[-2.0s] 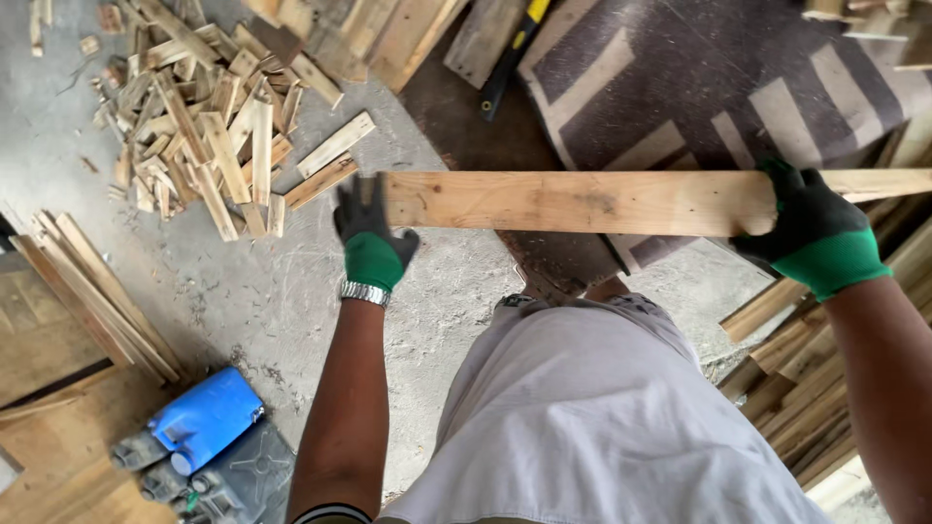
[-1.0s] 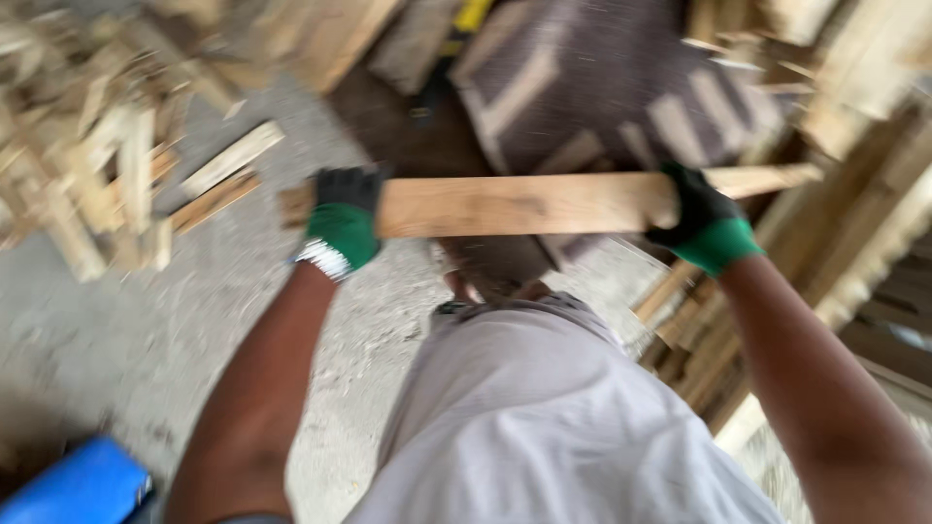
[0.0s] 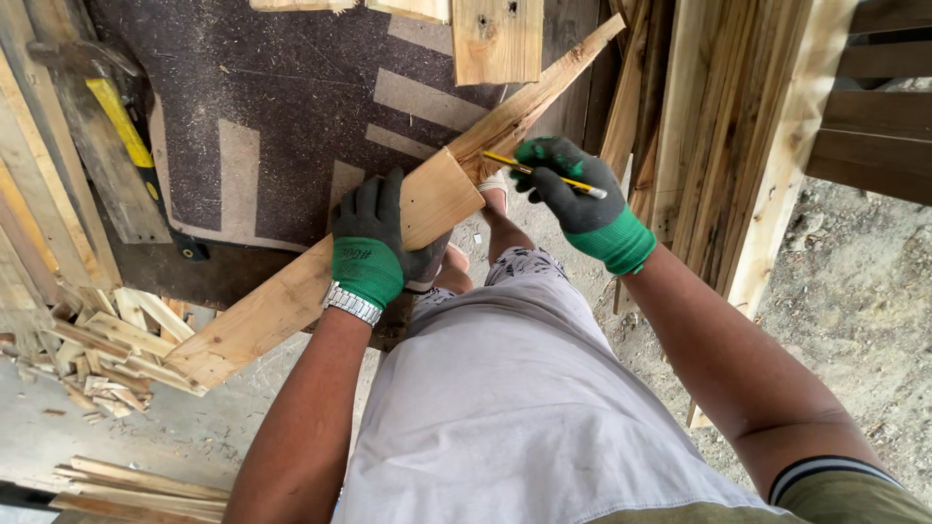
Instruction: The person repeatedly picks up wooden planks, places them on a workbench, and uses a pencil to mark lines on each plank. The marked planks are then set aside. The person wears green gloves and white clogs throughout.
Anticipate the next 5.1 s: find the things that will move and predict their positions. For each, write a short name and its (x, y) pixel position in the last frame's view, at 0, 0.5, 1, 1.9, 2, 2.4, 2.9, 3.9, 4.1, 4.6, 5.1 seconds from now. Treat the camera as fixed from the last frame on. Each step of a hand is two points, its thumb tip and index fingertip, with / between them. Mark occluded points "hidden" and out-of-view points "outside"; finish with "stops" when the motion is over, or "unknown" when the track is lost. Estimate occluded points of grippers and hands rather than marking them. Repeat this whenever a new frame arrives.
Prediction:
short wide pale wooden plank: (323, 272) (324, 271) (322, 271) (323, 272) (322, 273) (322, 273) (322, 274) (321, 266) (317, 262) (328, 260) (350, 237)
broken wooden plank with tapered end: (408, 207) (406, 210) (403, 208) (402, 211) (401, 212) (400, 213) (401, 214) (359, 230) (339, 243) (263, 288) (291, 261)
yellow and black pencil: (543, 173) (517, 168) (540, 199) (546, 183) (518, 167) (529, 163) (490, 138) (411, 202) (404, 196) (143, 371) (179, 356)
left hand: (441, 241)/(398, 171) (435, 244)/(398, 171) (437, 237)/(400, 165) (442, 238)/(399, 168) (438, 240)/(399, 167) (445, 238)/(400, 165) (445, 240)/(400, 169) (422, 247)/(378, 178) (335, 253)/(292, 218) (307, 234)/(318, 208) (332, 214)/(326, 183)
right hand: (535, 175)/(523, 160) (495, 174)/(482, 152) (511, 193)/(500, 184) (512, 184)/(497, 172) (494, 168)/(480, 154) (501, 175)/(494, 174) (471, 145)/(466, 131) (404, 204)/(383, 189) (400, 201)/(379, 185) (165, 382)/(155, 380) (195, 372)/(192, 358)

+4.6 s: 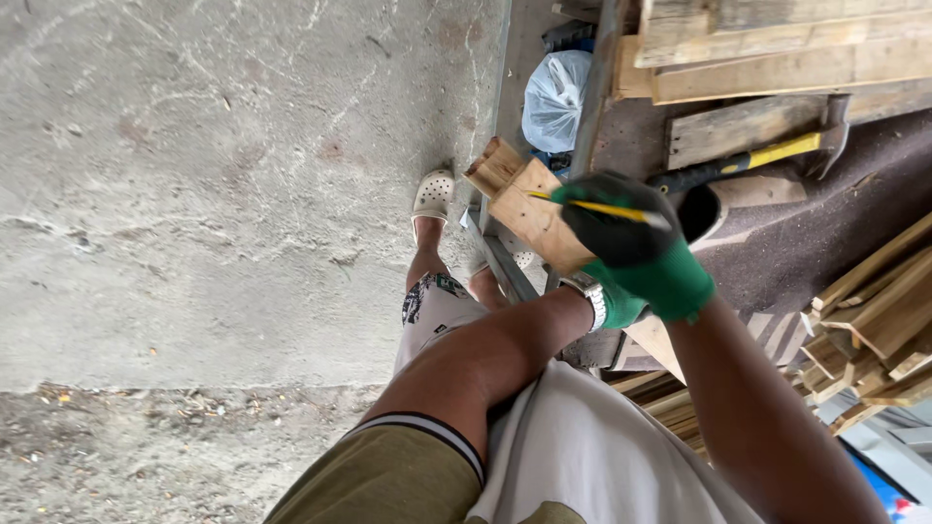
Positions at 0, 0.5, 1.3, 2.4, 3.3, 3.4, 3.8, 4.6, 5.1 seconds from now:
short wide pale wooden plank: (597, 277) (610, 285) (615, 275) (588, 283) (671, 286) (681, 286) (721, 287) (674, 285) (674, 285)
broken wooden plank with tapered end: (495, 167) (507, 178) (513, 178) (659, 303) outside outside (736, 498) (761, 500) (761, 500)
yellow and black pencil: (597, 208) (528, 176) (561, 141) (778, 292) (706, 497) outside (681, 506) (618, 454) (634, 453)
left hand: (671, 297)/(670, 286) (672, 301)/(681, 283) (657, 314)/(672, 282) (609, 311)/(631, 300) unknown
right hand: (573, 224)/(564, 204) (507, 196)/(519, 185) (526, 161)/(528, 154) (748, 300)/(750, 285) (680, 501)/(725, 490) outside (657, 467)/(673, 480) (613, 464)/(620, 450) (627, 462)/(632, 448)

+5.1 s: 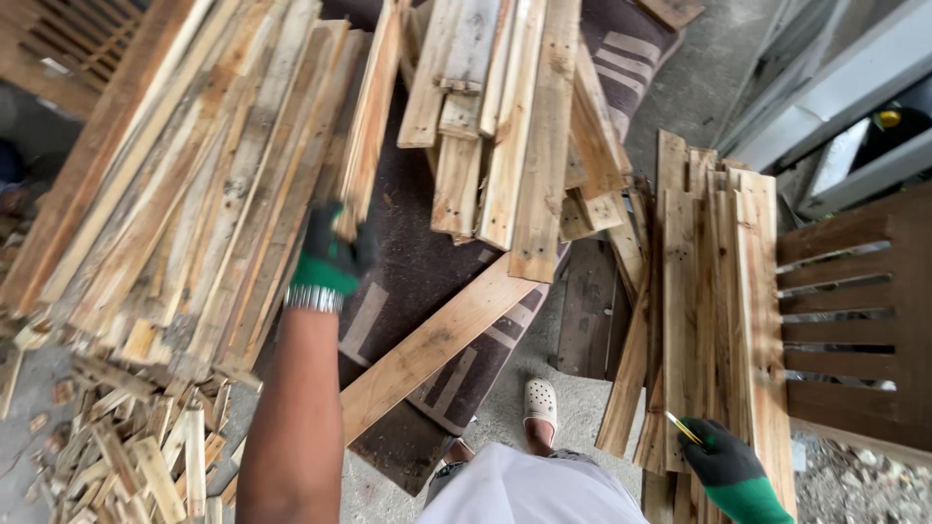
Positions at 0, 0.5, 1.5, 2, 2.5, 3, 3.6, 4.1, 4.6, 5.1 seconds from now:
short wide pale wooden plank: (430, 346) (430, 346) (430, 346) (397, 396) (345, 457) (385, 434) (375, 441) (379, 428) (384, 426) (389, 426)
long wooden plank with split end: (371, 102) (359, 305) (408, 413) (368, 444) (333, 460) (352, 447) (401, 425) (403, 412) (442, 397) (491, 384)
yellow and black pencil: (686, 429) (470, 248) (438, 361) (391, 385) (331, 455) (377, 427) (390, 421) (389, 414) (573, 407) (549, 395)
left hand: (337, 201)/(362, 212) outside (244, 521)/(245, 511) outside/(236, 515) outside/(244, 514) outside/(246, 510) (238, 514)/(236, 499) (227, 492)/(194, 484) (456, 440)/(449, 368) (457, 436)/(445, 377)
right hand: (687, 447)/(684, 426) (459, 274)/(438, 243) (456, 383)/(436, 341) (413, 422)/(387, 371) (352, 486)/(324, 442) (397, 458)/(368, 414) (417, 431)/(390, 397) (421, 431)/(388, 390) (556, 400)/(546, 410) (532, 389)/(528, 376)

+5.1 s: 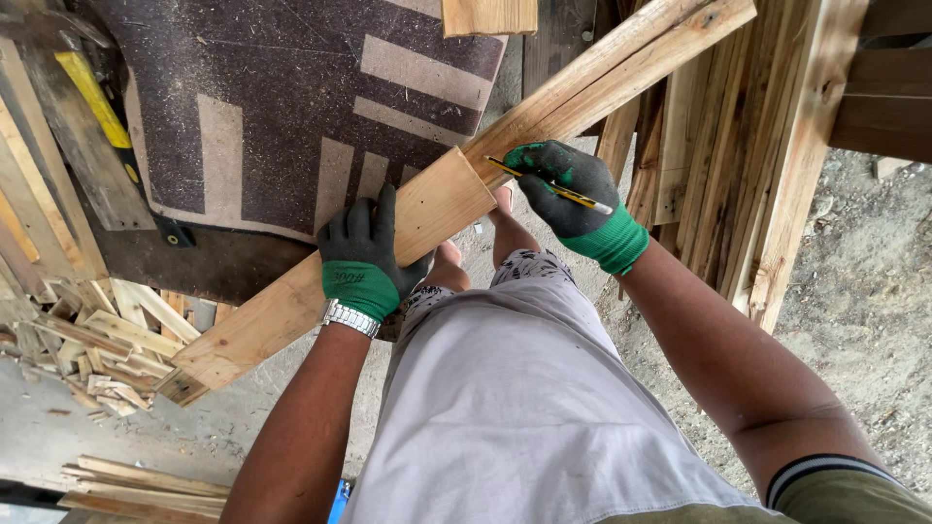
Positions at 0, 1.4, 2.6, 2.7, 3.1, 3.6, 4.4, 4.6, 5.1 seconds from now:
short wide pale wooden plank: (335, 272) (329, 279) (383, 186) (383, 180) (380, 184) (383, 186) (382, 195) (382, 194) (348, 251)
long wooden plank with split end: (459, 189) (414, 211) (399, 181) (399, 174) (390, 181) (383, 185) (382, 198) (382, 199) (335, 264)
yellow and black pencil: (549, 185) (541, 203) (152, 347) (152, 355) (171, 354) (133, 338) (126, 335) (183, 343) (298, 313)
left hand: (429, 254)/(387, 188) (434, 250)/(399, 177) (396, 188)/(383, 157) (395, 181)/(383, 151) (372, 185)/(358, 161) (369, 182)/(354, 146) (362, 193)/(344, 146) (371, 198)/(353, 150) (377, 264)/(344, 216)
right hand: (523, 182)/(513, 164) (521, 202)/(513, 187) (174, 358)/(168, 356) (175, 363)/(170, 366) (188, 367)/(185, 358) (161, 354)/(156, 345) (158, 356)/(160, 345) (195, 356)/(194, 345) (307, 330)/(287, 313)

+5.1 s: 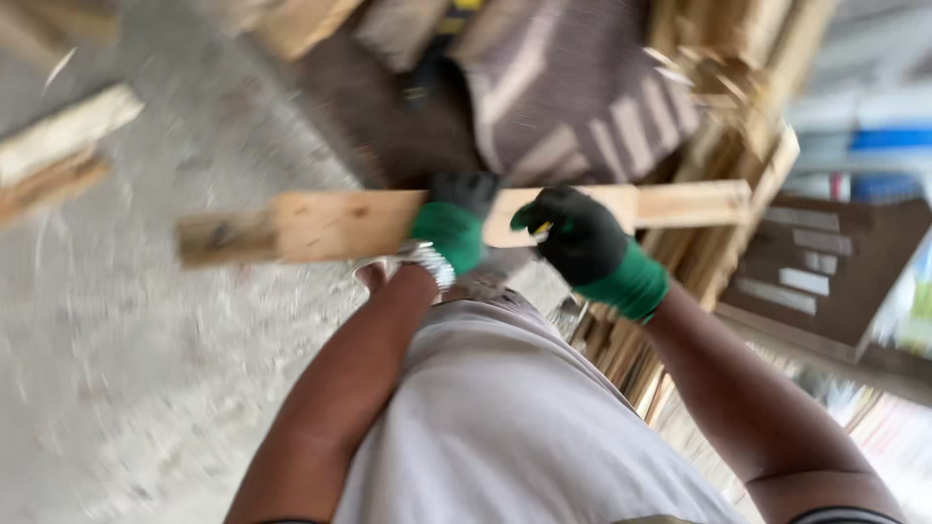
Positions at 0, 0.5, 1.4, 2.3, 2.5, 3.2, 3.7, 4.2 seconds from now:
short wide pale wooden plank: (454, 218) (490, 211) hidden (577, 192) stops
long wooden plank with split end: (473, 220) (580, 224) (827, 114) (734, 255) (759, 267) stops
long greyish-tan wooden plank: (810, 144) (810, 144) (810, 144) (810, 144) (902, 24) (839, 162) (719, 233) (675, 243)
yellow and black pencil: (542, 229) (589, 279) (750, 302) (687, 308) (699, 289) (777, 126) (695, 231) (635, 246)
left hand: (484, 242)/(491, 190) (483, 248)/(482, 178) (504, 191)/(529, 114) (657, 179)/(647, 123) (699, 109)/(671, 129) (626, 260)/(606, 242) (324, 290)/(321, 277) (337, 190)/(324, 175)
right hand: (529, 247)/(522, 225) (589, 303)/(600, 272) (734, 324)/(761, 290) (680, 312)/(698, 312) (695, 297)/(704, 286) (751, 116)/(737, 122) (669, 218)/(656, 215) (614, 240)/(602, 236)

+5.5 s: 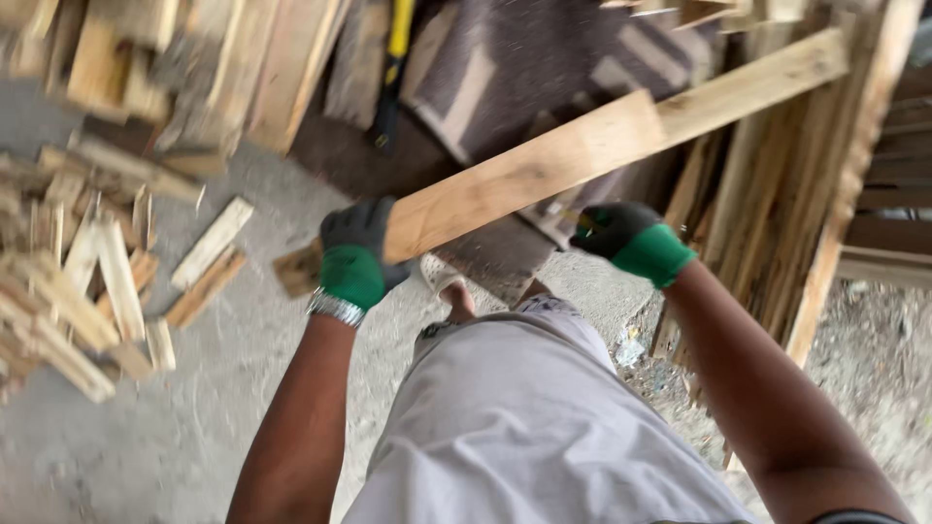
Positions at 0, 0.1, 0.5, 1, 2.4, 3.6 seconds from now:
short wide pale wooden plank: (502, 178) (495, 186) (509, 183) (450, 211) (457, 206) (448, 181)
long greyish-tan wooden plank: (575, 157) (570, 158) (531, 176) (514, 187) (584, 156) (510, 178)
yellow and black pencil: (585, 226) (574, 168) (528, 156) (486, 179) (570, 130) (525, 132)
left hand: (408, 264)/(392, 202) (408, 265)/(379, 201) (299, 275)/(292, 262) (284, 285)/(286, 275) (324, 195)/(323, 193) (328, 259)/(314, 254)
right hand: (572, 243)/(581, 218) (575, 215)/(581, 160) (544, 204)/(529, 130) (503, 225)/(486, 157) (588, 183)/(577, 114) (547, 191)/(516, 120)

